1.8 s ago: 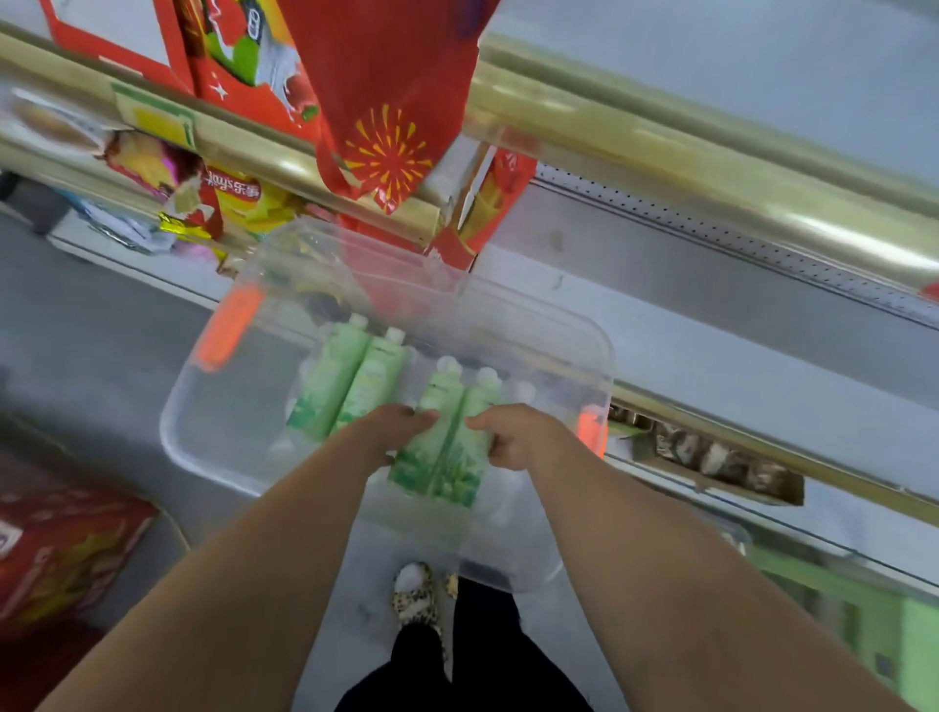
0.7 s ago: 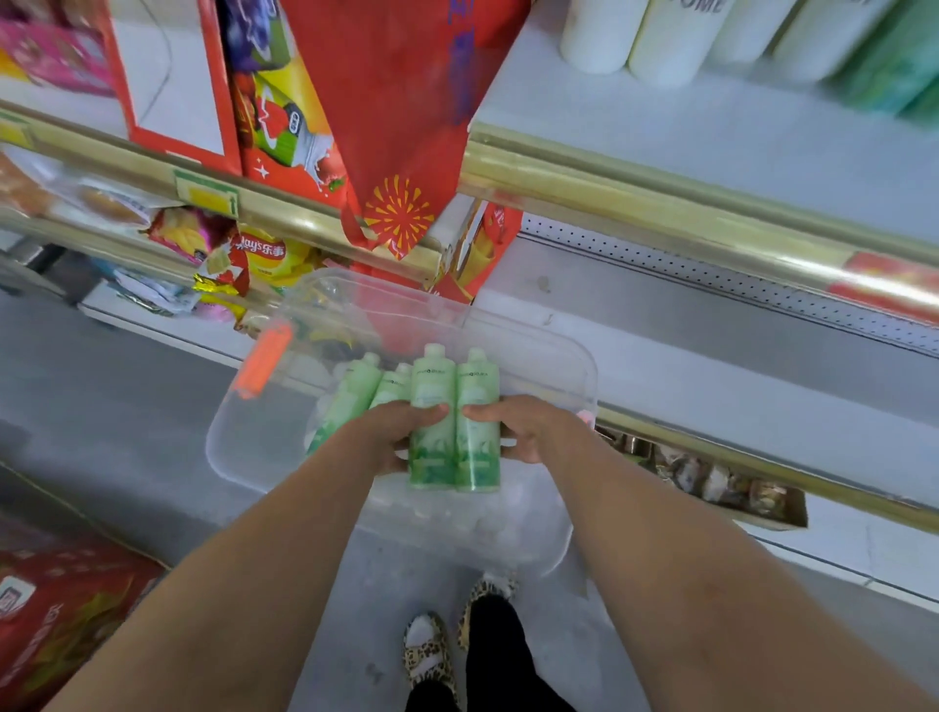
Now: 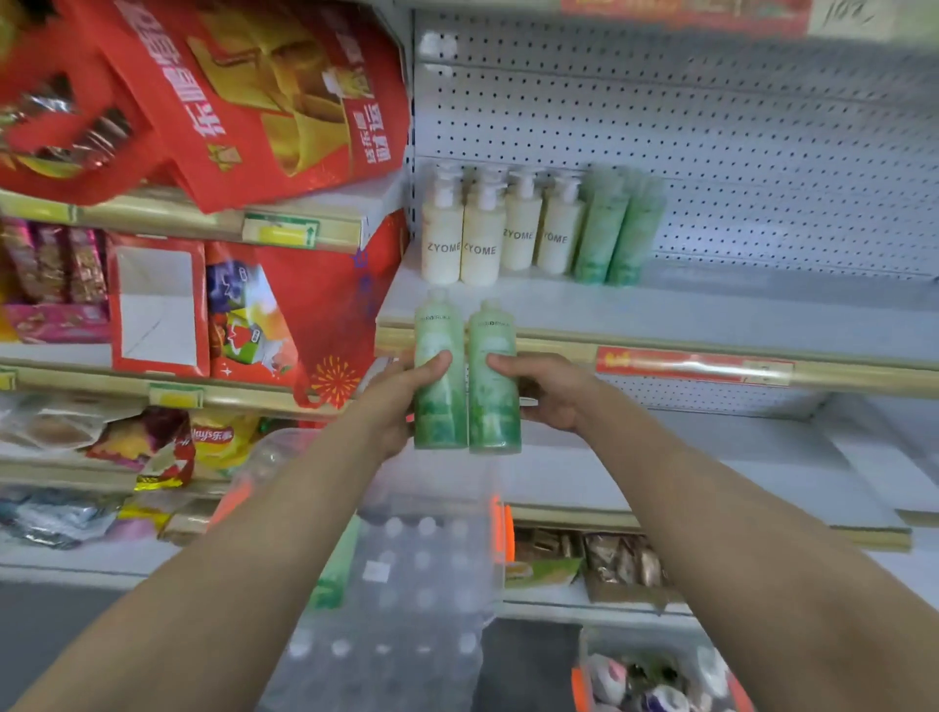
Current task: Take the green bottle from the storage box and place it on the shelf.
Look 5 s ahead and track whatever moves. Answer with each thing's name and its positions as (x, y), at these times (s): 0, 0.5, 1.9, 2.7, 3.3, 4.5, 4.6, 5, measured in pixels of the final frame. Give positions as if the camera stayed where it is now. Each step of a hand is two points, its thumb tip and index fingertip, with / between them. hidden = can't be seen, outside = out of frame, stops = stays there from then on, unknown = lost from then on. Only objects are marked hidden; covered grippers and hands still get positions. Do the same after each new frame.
green bottle: (493, 379) (614, 285) (691, 244) (662, 231) (666, 223) stops
green bottle: (439, 373) (561, 282) (663, 236) (661, 239) (685, 236) (717, 210) (709, 218) (697, 218)
left hand: (453, 357)/(453, 360) (575, 267)/(561, 282) (667, 234)/(643, 237) (663, 244)/(639, 237) (685, 241)/(665, 238) (671, 205)/(654, 181) (668, 207)/(657, 181) (659, 207)/(645, 184)
right hand: (484, 364)/(483, 368) (615, 266)/(604, 273) (699, 239)/(689, 234) (666, 234)/(668, 220) (687, 205)/(687, 209) (706, 206)/(718, 184) (699, 218)/(707, 195) (690, 216)/(692, 195)

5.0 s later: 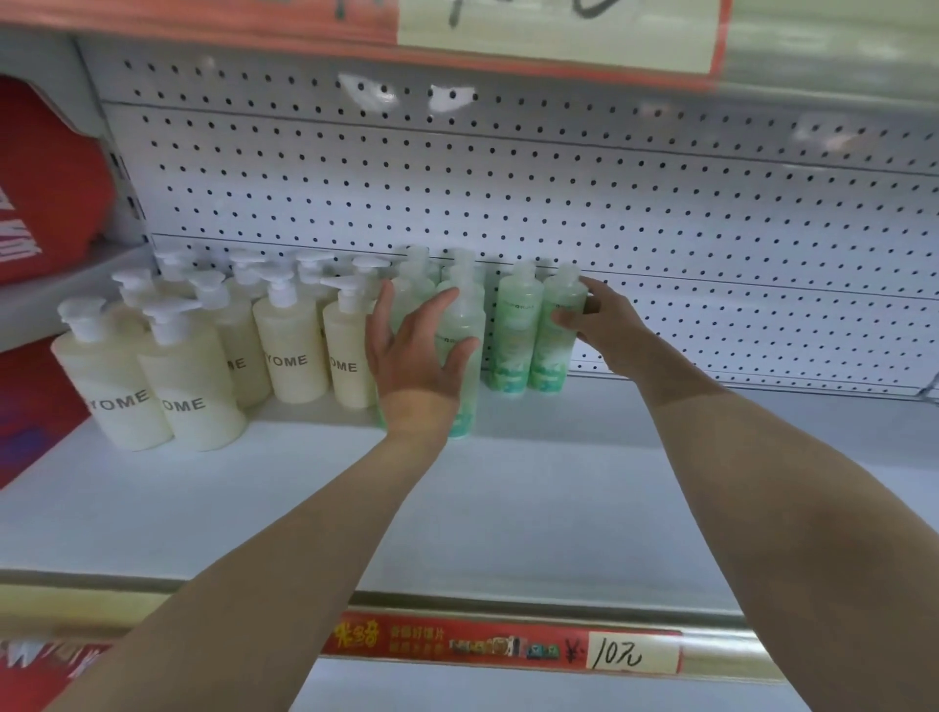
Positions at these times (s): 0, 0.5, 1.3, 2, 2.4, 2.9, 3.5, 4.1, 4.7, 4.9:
green bottle: hidden hidden outside outside outside outside outside outside (400, 533) (435, 475)
green bottle: hidden hidden outside outside outside outside outside outside (575, 532) (568, 476)
left hand: (471, 330)/(447, 294) (432, 328)/(412, 270) outside outside outside outside outside outside (424, 573)/(419, 528) (466, 506)/(441, 464)
right hand: (555, 322)/(563, 289) (553, 295)/(591, 258) outside/(64, 420) outside outside outside outside outside (564, 515)/(552, 500) (555, 480)/(557, 439)

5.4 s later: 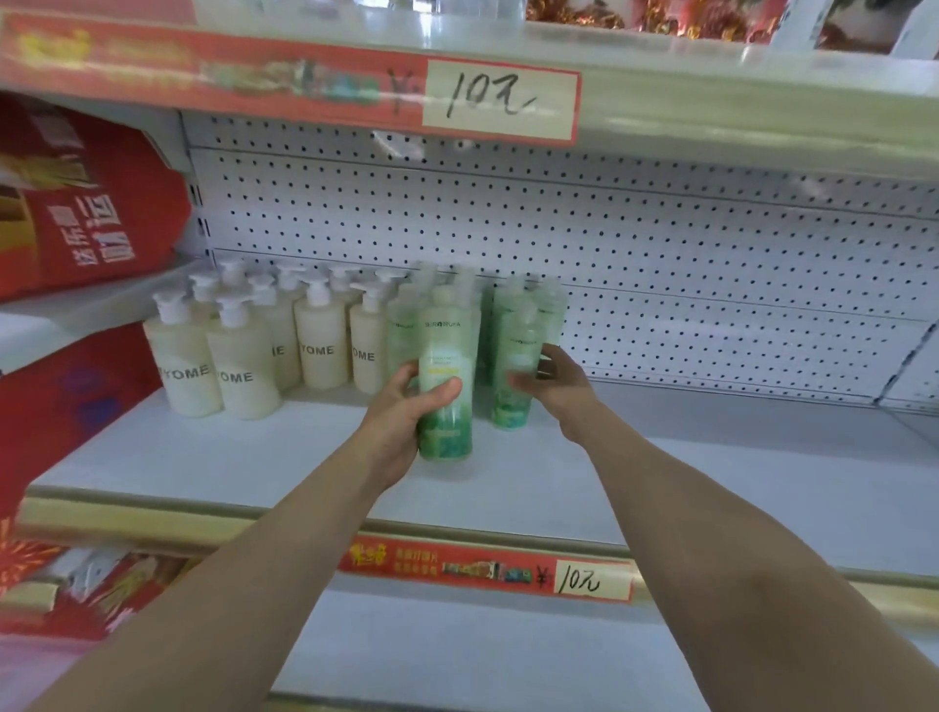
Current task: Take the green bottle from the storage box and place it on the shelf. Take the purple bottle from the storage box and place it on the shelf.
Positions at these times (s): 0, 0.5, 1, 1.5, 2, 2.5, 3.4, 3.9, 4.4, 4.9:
green bottle: (446, 374) (454, 378) (536, 413) (565, 387) (550, 358) (554, 350) stops
left hand: (461, 388)/(445, 364) (467, 395)/(459, 373) (552, 395)/(528, 399) (521, 340)/(501, 295) (512, 355)/(502, 312) (512, 357)/(499, 300) (724, 699)/(635, 620) outside outside outside
right hand: (505, 380)/(523, 353) (499, 366)/(519, 350) (539, 361)/(537, 364) (564, 368)/(576, 351) (552, 357)/(560, 332) (565, 354)/(593, 327) (830, 701)/(817, 599) outside outside outside

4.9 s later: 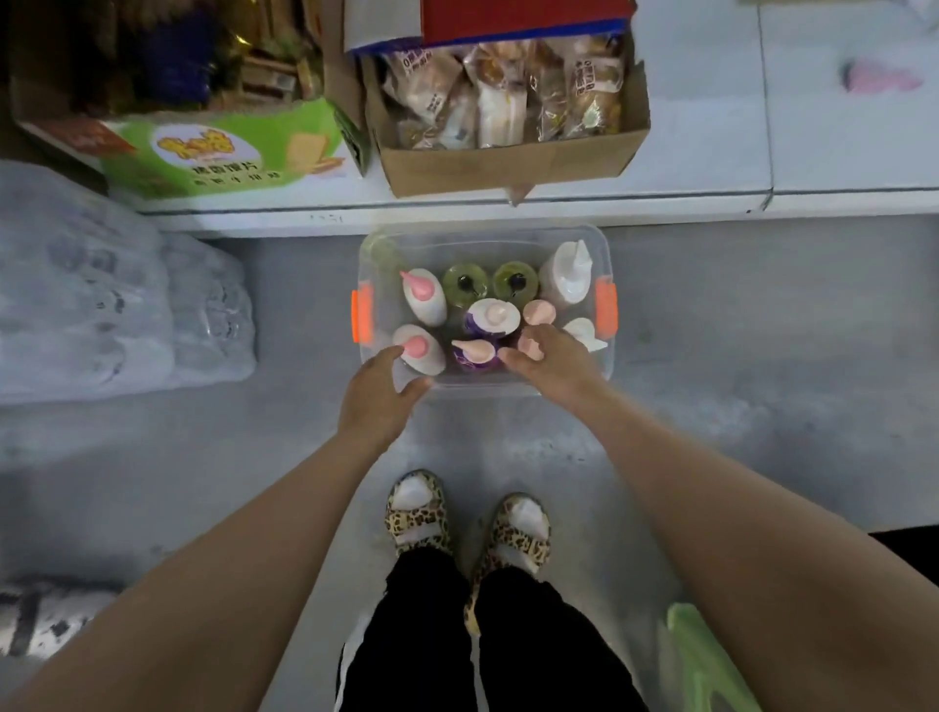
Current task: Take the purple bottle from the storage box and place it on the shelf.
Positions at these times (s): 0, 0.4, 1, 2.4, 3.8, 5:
left hand: (431, 377)/(404, 347) (494, 365)/(479, 337) (499, 362)/(496, 331) unknown
right hand: (500, 352)/(525, 346) (475, 332)/(484, 295) (483, 322)/(479, 290) unknown

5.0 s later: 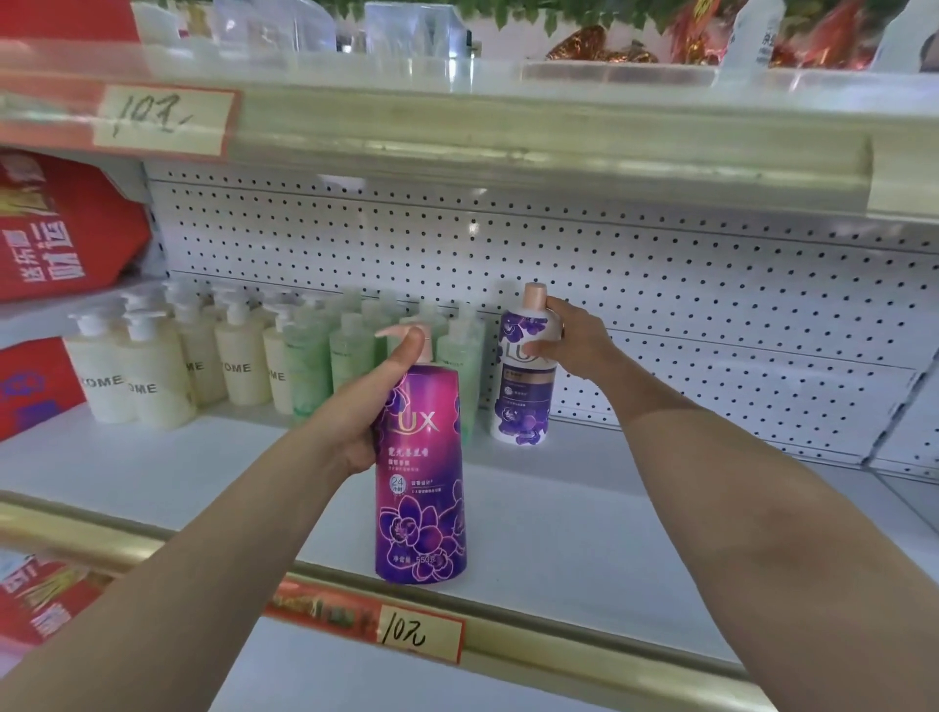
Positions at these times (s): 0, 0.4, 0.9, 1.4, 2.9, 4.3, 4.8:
magenta LUX pump bottle: (420, 464) (432, 458) (504, 440) (593, 404) (582, 377) (591, 484) hidden
left hand: (431, 343)/(440, 388) (445, 338)/(448, 382) (537, 325)/(525, 352) (551, 328)/(510, 303) (481, 370)/(463, 314) outside outside
right hand: (526, 348)/(535, 307) (522, 343)/(535, 302) (531, 346)/(519, 353) (583, 408)/(600, 355) (588, 371)/(635, 336) outside outside

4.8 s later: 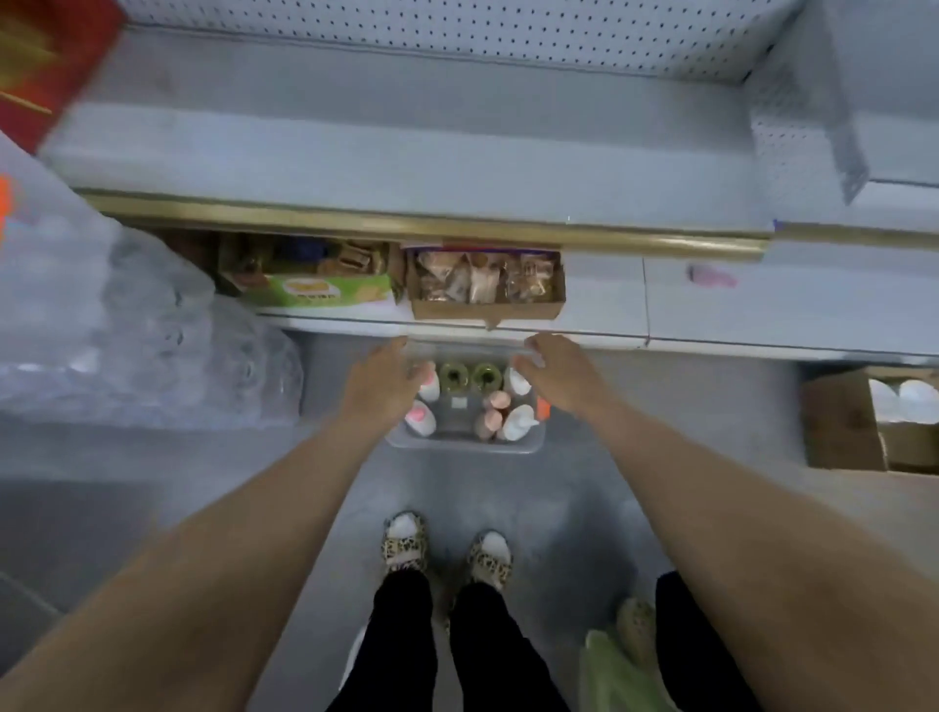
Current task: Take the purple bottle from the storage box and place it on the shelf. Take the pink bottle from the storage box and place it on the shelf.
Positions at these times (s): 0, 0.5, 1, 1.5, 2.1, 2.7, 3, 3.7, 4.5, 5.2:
Dove bottle with pink pump: (427, 382) (427, 382) (425, 390) (426, 387) (446, 376) (473, 380) (474, 381) (549, 347) hidden outside
Dove bottle with pink pump: (420, 418) (420, 418) (423, 418) (428, 423) (430, 417) (429, 409) (433, 412) (453, 383) outside outside
left hand: (428, 360)/(407, 340) (446, 420)/(428, 404) (432, 419)/(419, 401) (432, 429)/(433, 402) (442, 415)/(434, 394) (439, 413)/(427, 389) (441, 418)/(428, 392) (467, 366)/(456, 342) unknown
right hand: (511, 355)/(522, 350) (500, 410)/(507, 409) (419, 389)/(428, 373) (432, 364)/(431, 356) (465, 335)/(455, 331) (488, 327)/(482, 333) (490, 331)/(482, 334) (571, 258)/(548, 262) unknown

